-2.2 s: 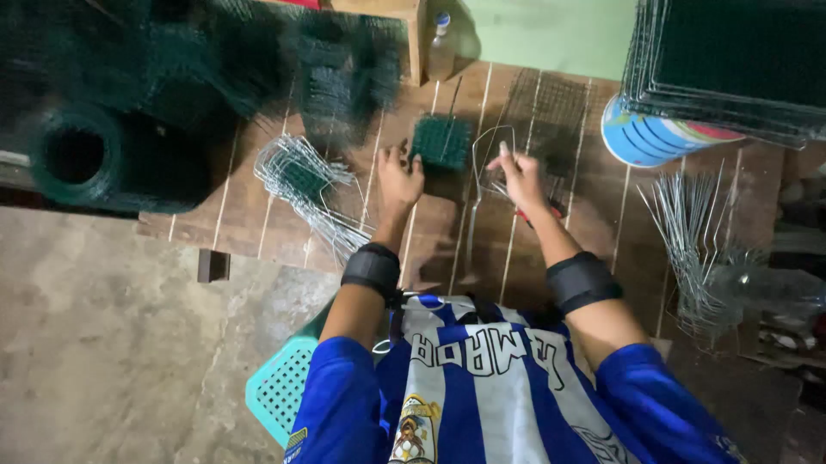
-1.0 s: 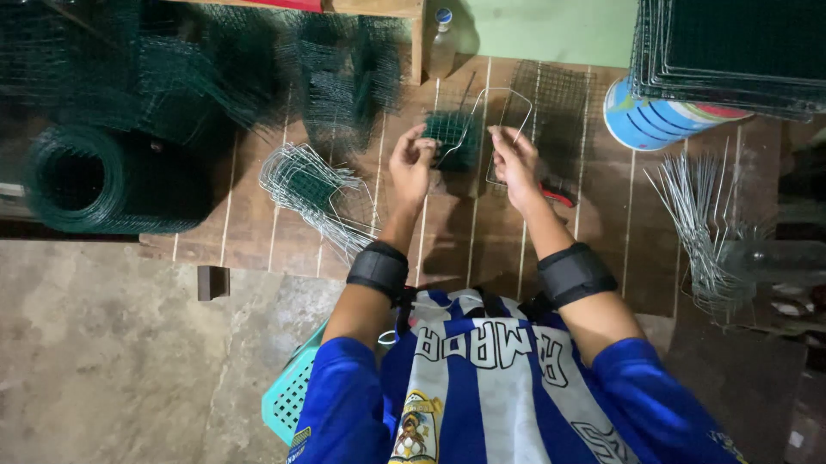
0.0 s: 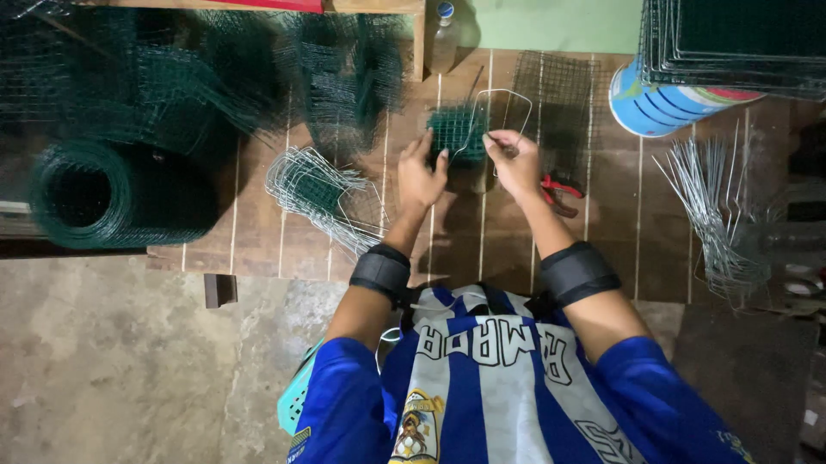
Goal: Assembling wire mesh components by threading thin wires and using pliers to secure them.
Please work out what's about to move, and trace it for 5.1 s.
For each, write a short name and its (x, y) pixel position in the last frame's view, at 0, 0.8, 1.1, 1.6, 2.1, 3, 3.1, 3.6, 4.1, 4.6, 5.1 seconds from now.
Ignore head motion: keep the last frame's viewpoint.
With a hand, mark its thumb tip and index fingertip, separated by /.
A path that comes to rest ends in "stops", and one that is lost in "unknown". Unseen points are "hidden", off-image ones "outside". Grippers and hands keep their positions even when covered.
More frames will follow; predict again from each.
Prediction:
bent silver wire: (494, 103) (516, 93) (524, 74) (544, 56) (565, 52) (576, 49) (576, 50) (568, 50) (550, 47) stops
small green mesh piece: (454, 131) (473, 124) (490, 85) (551, 66) (559, 69) (566, 79) (566, 81) (561, 78) (548, 66) stops
left hand: (443, 152)/(431, 127) (452, 132)/(452, 122) (448, 105)/(447, 93) (509, 96)/(510, 83) (520, 105)/(523, 92) (526, 115)/(531, 93) (527, 116)/(532, 91) (523, 115)/(526, 92) (514, 110)/(514, 86) (518, 109)/(517, 85) (515, 114)/(516, 92)
right hand: (486, 139)/(488, 136) (507, 133)/(508, 118) (549, 101)/(524, 107) (570, 95)/(550, 119) (584, 110)/(592, 85) (587, 108)/(584, 115) (585, 109)/(583, 115) (580, 111)/(574, 116) (583, 112)/(569, 104) (580, 105)/(572, 94) (578, 108)/(579, 93)

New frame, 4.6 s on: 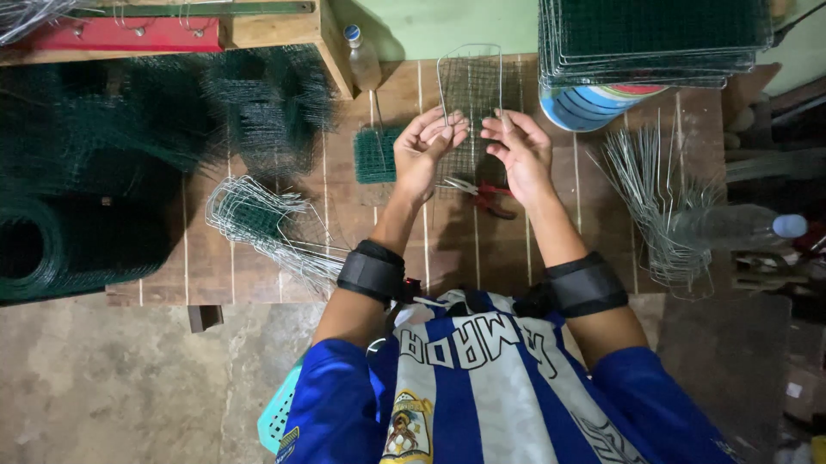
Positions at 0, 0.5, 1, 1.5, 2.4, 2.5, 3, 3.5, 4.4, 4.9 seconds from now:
bent silver wire: (470, 67) (468, 69) (471, 72) (476, 70) (481, 71) (480, 70) (484, 71) (487, 75) (475, 77) (469, 76)
small green mesh piece: (470, 85) (469, 87) (471, 89) (475, 92) (481, 96) (480, 95) (482, 96) (484, 100) (475, 99) (469, 101)
left hand: (448, 130)/(445, 108) (448, 135)/(445, 114) (449, 136)/(446, 114) (450, 136)/(448, 114) (457, 141)/(456, 119) (457, 143)/(457, 120) (456, 141)/(456, 118) (456, 142)/(454, 119) (442, 139)/(421, 117) (432, 136)/(428, 127)
right hand: (505, 121)/(497, 111) (504, 125)/(503, 110) (513, 130)/(507, 110) (518, 118)/(502, 125) (512, 120)/(504, 129) (511, 119)/(507, 125) (513, 123)/(506, 136) (500, 124)/(501, 134) (491, 127)/(484, 132) (482, 133)/(476, 137)

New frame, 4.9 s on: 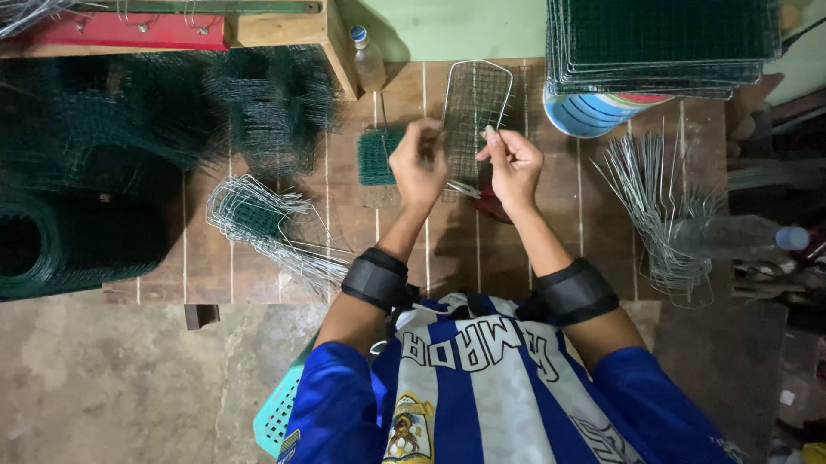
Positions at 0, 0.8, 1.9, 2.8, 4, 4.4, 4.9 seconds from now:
bent silver wire: (478, 75) (499, 80) (491, 79) (494, 93) (484, 92) (489, 94) (481, 91)
small green mesh piece: (478, 101) (495, 103) (488, 102) (490, 117) (498, 125) stops
left hand: (440, 134)/(436, 125) (455, 136)/(458, 129) (454, 128)/(452, 132) (462, 130)/(468, 127) (508, 145)/(509, 140) (509, 153)/(510, 141) (503, 146)/(506, 130)
right hand: (490, 132)/(483, 137) (512, 130)/(503, 138) (502, 138)/(494, 145) (537, 130)/(516, 134) (521, 127)/(524, 132) (541, 120)/(536, 128) (553, 124)/(529, 128)

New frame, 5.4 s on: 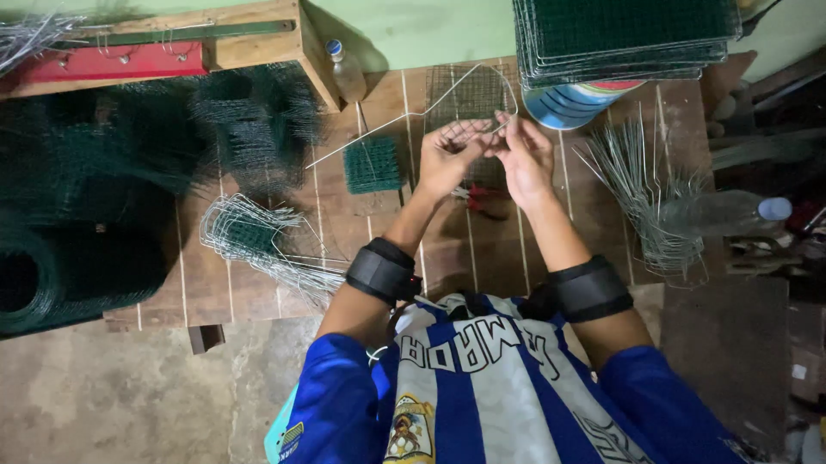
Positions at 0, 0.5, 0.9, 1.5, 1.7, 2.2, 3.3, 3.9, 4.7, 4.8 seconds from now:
bent silver wire: (450, 90) (449, 101) (446, 100) (450, 122) (452, 124) (451, 128) (458, 135) (458, 149) stops
small green mesh piece: (475, 122) (472, 128) (465, 130) (467, 145) (469, 148) (468, 150) (475, 162) (471, 175) stops
left hand: (482, 139)/(485, 123) (483, 143)/(483, 131) (478, 148)/(476, 133) (480, 171)/(491, 146) (479, 173)/(490, 150) (477, 174)/(484, 148) (483, 186)/(498, 168) (472, 198)/(487, 181) (474, 212)/(491, 193) (474, 204)/(489, 186)
right hand: (514, 124)/(502, 127) (519, 122)/(509, 112) (496, 123)/(501, 130) (511, 94)/(501, 108) (499, 100)/(494, 109) (495, 107)/(494, 114) (505, 109)/(508, 129) (500, 146)/(501, 154) (505, 164)/(513, 168) (507, 139)/(512, 163)

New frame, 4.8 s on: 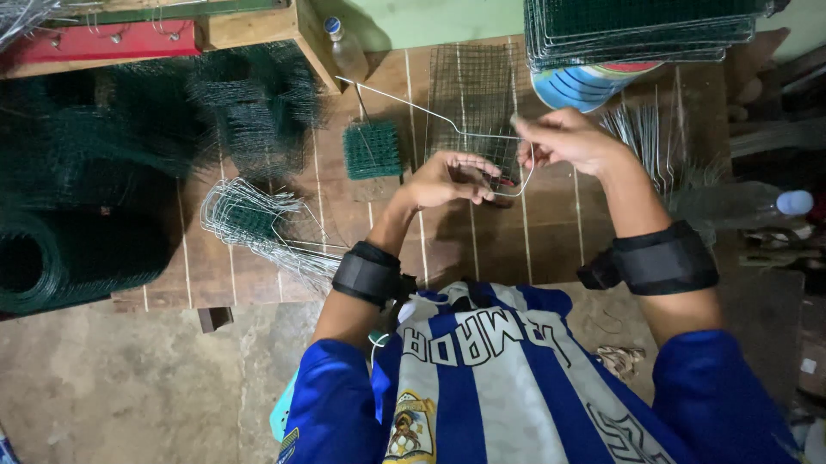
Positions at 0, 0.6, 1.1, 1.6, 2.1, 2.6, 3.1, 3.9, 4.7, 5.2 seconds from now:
bent silver wire: (465, 134) (461, 141) (453, 141) (449, 140) (454, 141) (452, 121) (416, 97) (339, 117) (334, 106) (329, 112)
small green mesh piece: (479, 168) (475, 173) (464, 176) (460, 175) (465, 176) (456, 151) (433, 135) (366, 127) (366, 113) (363, 112)
red-handled pliers: (494, 187) (494, 187) (494, 187) (494, 187) (494, 187) (494, 187) (494, 187) (458, 178) (439, 135) (406, 137)
left hand: (481, 193)/(497, 174) (475, 200)/(493, 181) (467, 206)/(484, 182) (463, 203)/(479, 181) (465, 194)/(484, 181) (469, 165)/(480, 141) (442, 152)/(452, 129) (378, 146)/(365, 122) (385, 134)/(364, 133) (386, 123)/(367, 128)
right hand: (518, 126)/(522, 150) (509, 140)/(515, 154) (500, 151)/(513, 153) (496, 155)/(504, 155) (503, 156)/(505, 155) (500, 159)/(506, 149) (478, 133)/(473, 139) (471, 199)/(485, 175) (465, 151)/(486, 154) (450, 152)/(446, 148)

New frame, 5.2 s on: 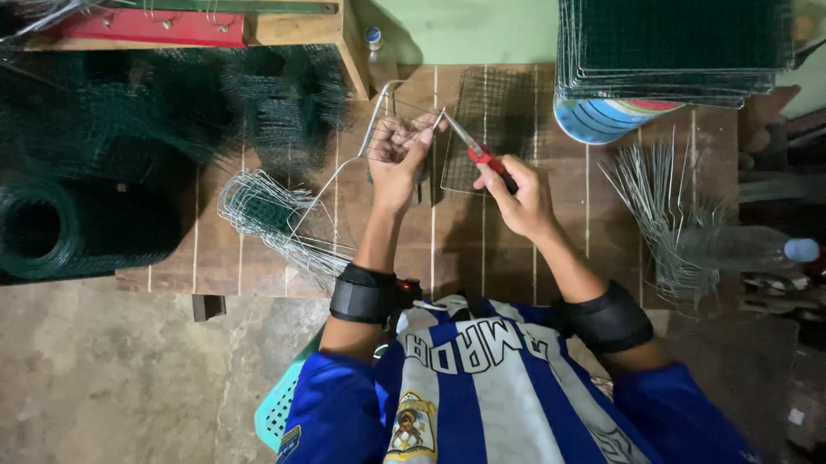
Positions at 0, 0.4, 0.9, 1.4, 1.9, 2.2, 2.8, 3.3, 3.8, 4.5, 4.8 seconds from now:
bent silver wire: (374, 119) (372, 123) (407, 155) (390, 116) (409, 123) stops
small green mesh piece: (408, 122) (406, 128) (415, 140) (426, 138) (441, 150) (442, 151) (439, 145) stops
red-handled pliers: (479, 153) (475, 158) (481, 167) (492, 166) (502, 170) (503, 170) (502, 178) (499, 175) (500, 174) (498, 179) (496, 180)
left hand: (428, 135)/(409, 138) (428, 138)/(409, 139) (427, 147)/(415, 149) (439, 154)/(423, 130) (451, 170)/(454, 140) (452, 171)/(457, 145) (457, 164)/(454, 140) stops
right hand: (486, 170)/(480, 166) (481, 176)/(479, 171) (482, 179)/(488, 186) (481, 186)/(492, 176) (497, 183)/(500, 176) (501, 177)/(505, 172) (500, 191)/(500, 186) (497, 189)/(500, 184) (498, 189)/(504, 182) (498, 198)/(501, 194) (495, 203)/(498, 198)

